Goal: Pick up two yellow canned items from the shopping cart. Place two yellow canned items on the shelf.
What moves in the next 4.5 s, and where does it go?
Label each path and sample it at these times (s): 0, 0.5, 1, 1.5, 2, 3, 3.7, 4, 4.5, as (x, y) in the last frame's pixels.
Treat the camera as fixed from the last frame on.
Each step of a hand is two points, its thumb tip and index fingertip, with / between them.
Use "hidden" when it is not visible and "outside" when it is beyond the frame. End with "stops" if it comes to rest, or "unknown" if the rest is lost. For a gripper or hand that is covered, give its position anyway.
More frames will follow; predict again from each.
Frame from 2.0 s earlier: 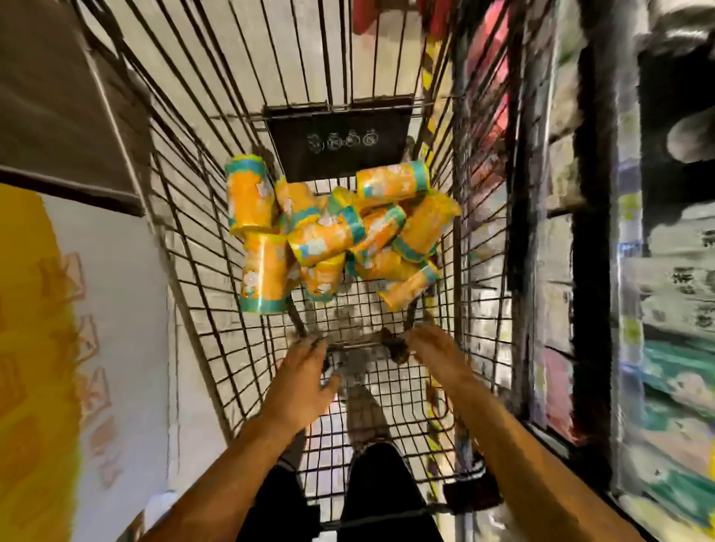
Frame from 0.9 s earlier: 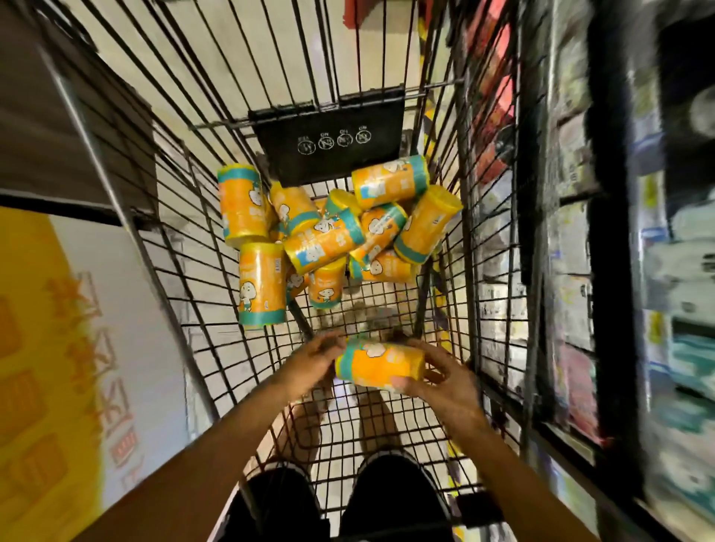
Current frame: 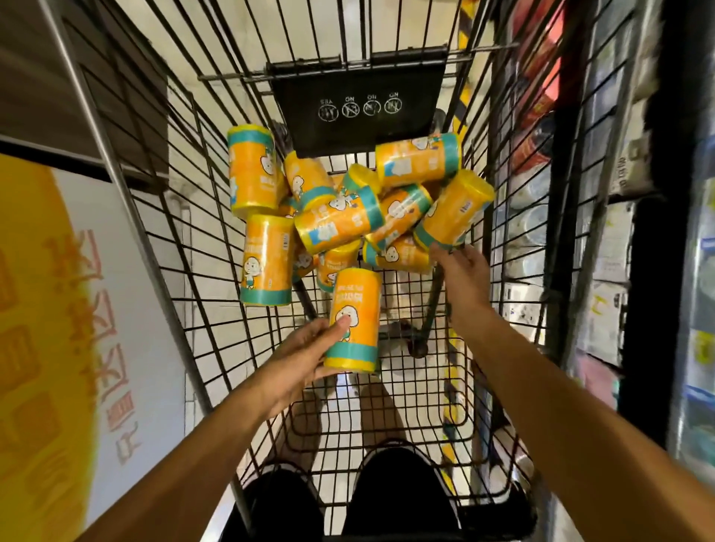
yellow can with teal band: (354, 320) (344, 331) outside hidden hidden hidden hidden hidden hidden
yellow can with teal band: (455, 210) (448, 246) outside hidden hidden hidden hidden hidden hidden
left hand: (346, 323)/(355, 324) (339, 337)/(345, 327) (294, 517)/(329, 454) unknown
right hand: (431, 245)/(459, 242) (426, 259)/(436, 259) outside/(478, 456) outside unknown

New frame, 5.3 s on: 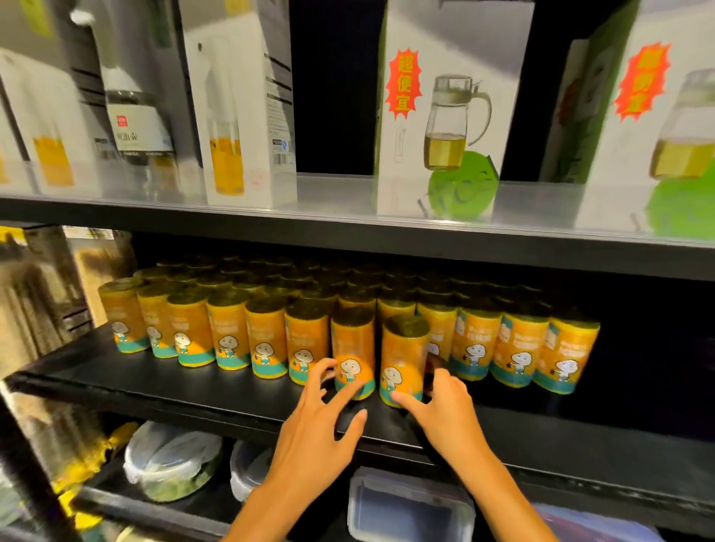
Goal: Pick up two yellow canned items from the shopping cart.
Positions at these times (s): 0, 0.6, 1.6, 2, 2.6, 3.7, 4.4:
yellow can with teal band: (403, 359) (393, 347) stops
left hand: (370, 415)/(366, 377) (329, 437)/(321, 387) outside outside outside outside outside
right hand: (391, 395)/(424, 392) (395, 400)/(417, 376) outside outside outside outside outside

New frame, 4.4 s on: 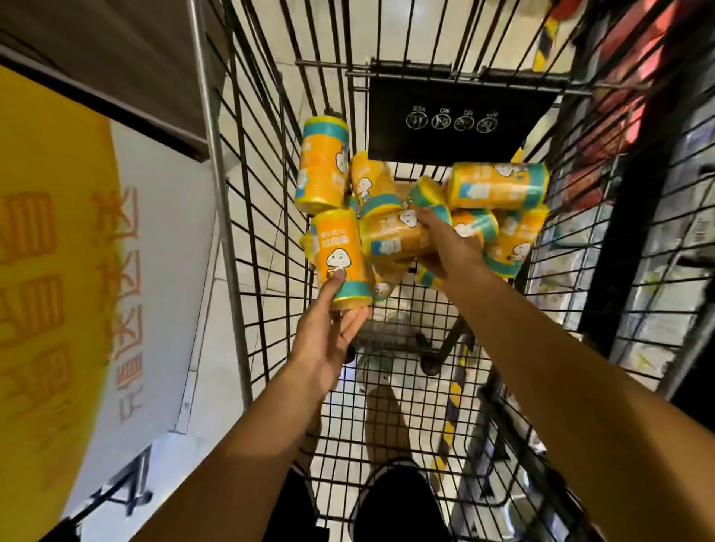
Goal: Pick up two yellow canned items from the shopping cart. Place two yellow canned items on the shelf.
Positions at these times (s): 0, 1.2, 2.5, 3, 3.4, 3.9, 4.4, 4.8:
yellow can with teal band: (341, 258) outside hidden hidden hidden hidden hidden hidden
yellow can with teal band: (402, 232) outside hidden hidden hidden hidden hidden hidden
left hand: (344, 278)/(353, 282) outside unknown

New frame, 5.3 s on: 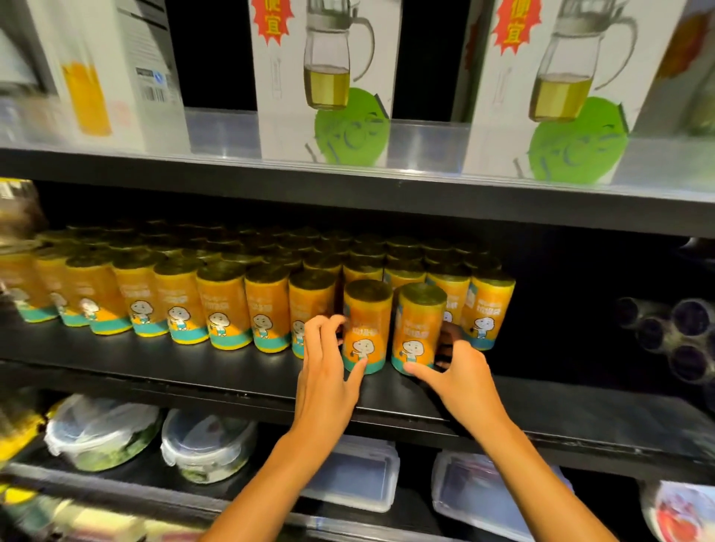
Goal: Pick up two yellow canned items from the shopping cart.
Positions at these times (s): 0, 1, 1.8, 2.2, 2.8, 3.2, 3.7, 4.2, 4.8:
left hand: (370, 362)/(348, 322) (311, 458)/(307, 405) outside unknown
right hand: (403, 370)/(431, 345) (396, 407)/(418, 354) outside outside outside outside outside outside outside

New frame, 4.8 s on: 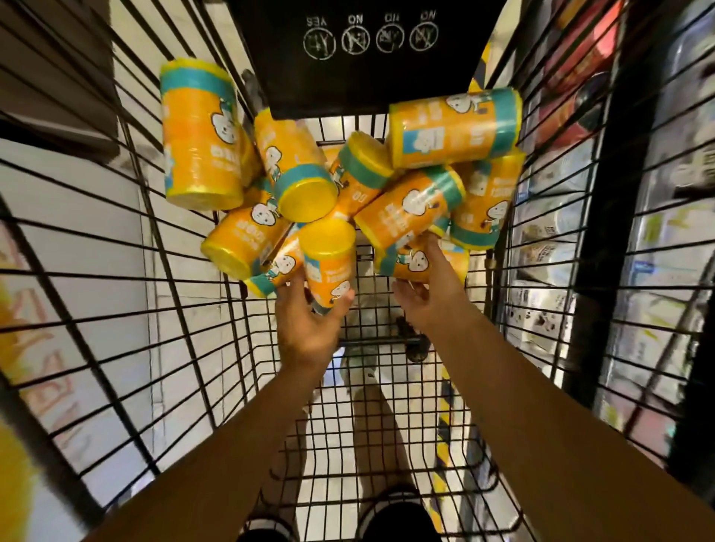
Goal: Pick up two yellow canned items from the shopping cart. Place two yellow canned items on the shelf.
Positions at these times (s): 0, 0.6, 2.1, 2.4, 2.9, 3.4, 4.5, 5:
yellow can with teal band: (328, 262) (318, 337) hidden hidden hidden hidden hidden hidden
yellow can with teal band: (422, 260) (435, 340) hidden hidden hidden hidden hidden hidden
left hand: (354, 290)/(318, 269) (329, 365)/(322, 346) unknown
right hand: (423, 233)/(413, 249) (429, 335)/(434, 328) unknown

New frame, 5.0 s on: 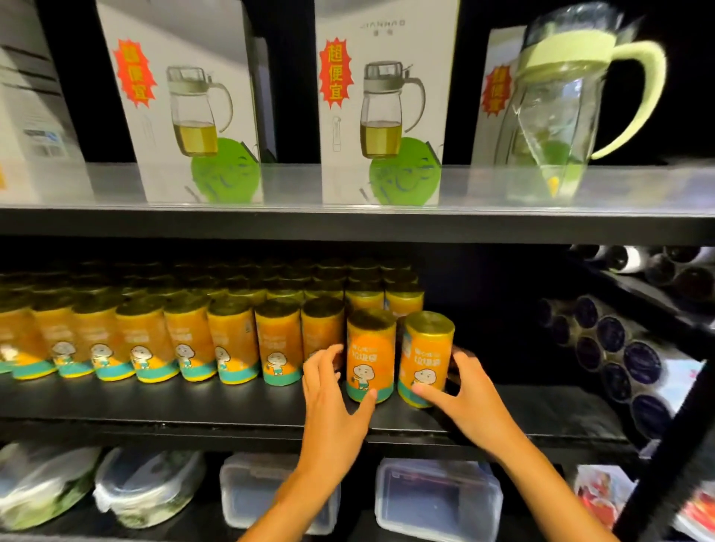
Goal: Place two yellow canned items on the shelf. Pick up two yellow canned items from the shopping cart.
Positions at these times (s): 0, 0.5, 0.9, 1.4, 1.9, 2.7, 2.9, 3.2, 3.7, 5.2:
yellow can with teal band: (370, 355) (376, 346) (373, 338) (358, 350) hidden hidden hidden hidden hidden hidden
yellow can with teal band: (425, 359) (419, 350) (414, 340) (403, 352) hidden hidden hidden hidden hidden hidden
left hand: (374, 392)/(346, 347) (387, 410)/(397, 377) (387, 405)/(384, 368) outside/(235, 510) outside unknown
right hand: (413, 387)/(430, 348) (405, 377)/(428, 345) (400, 375)/(426, 352) (316, 533)/(311, 485) outside outside outside outside outside outside

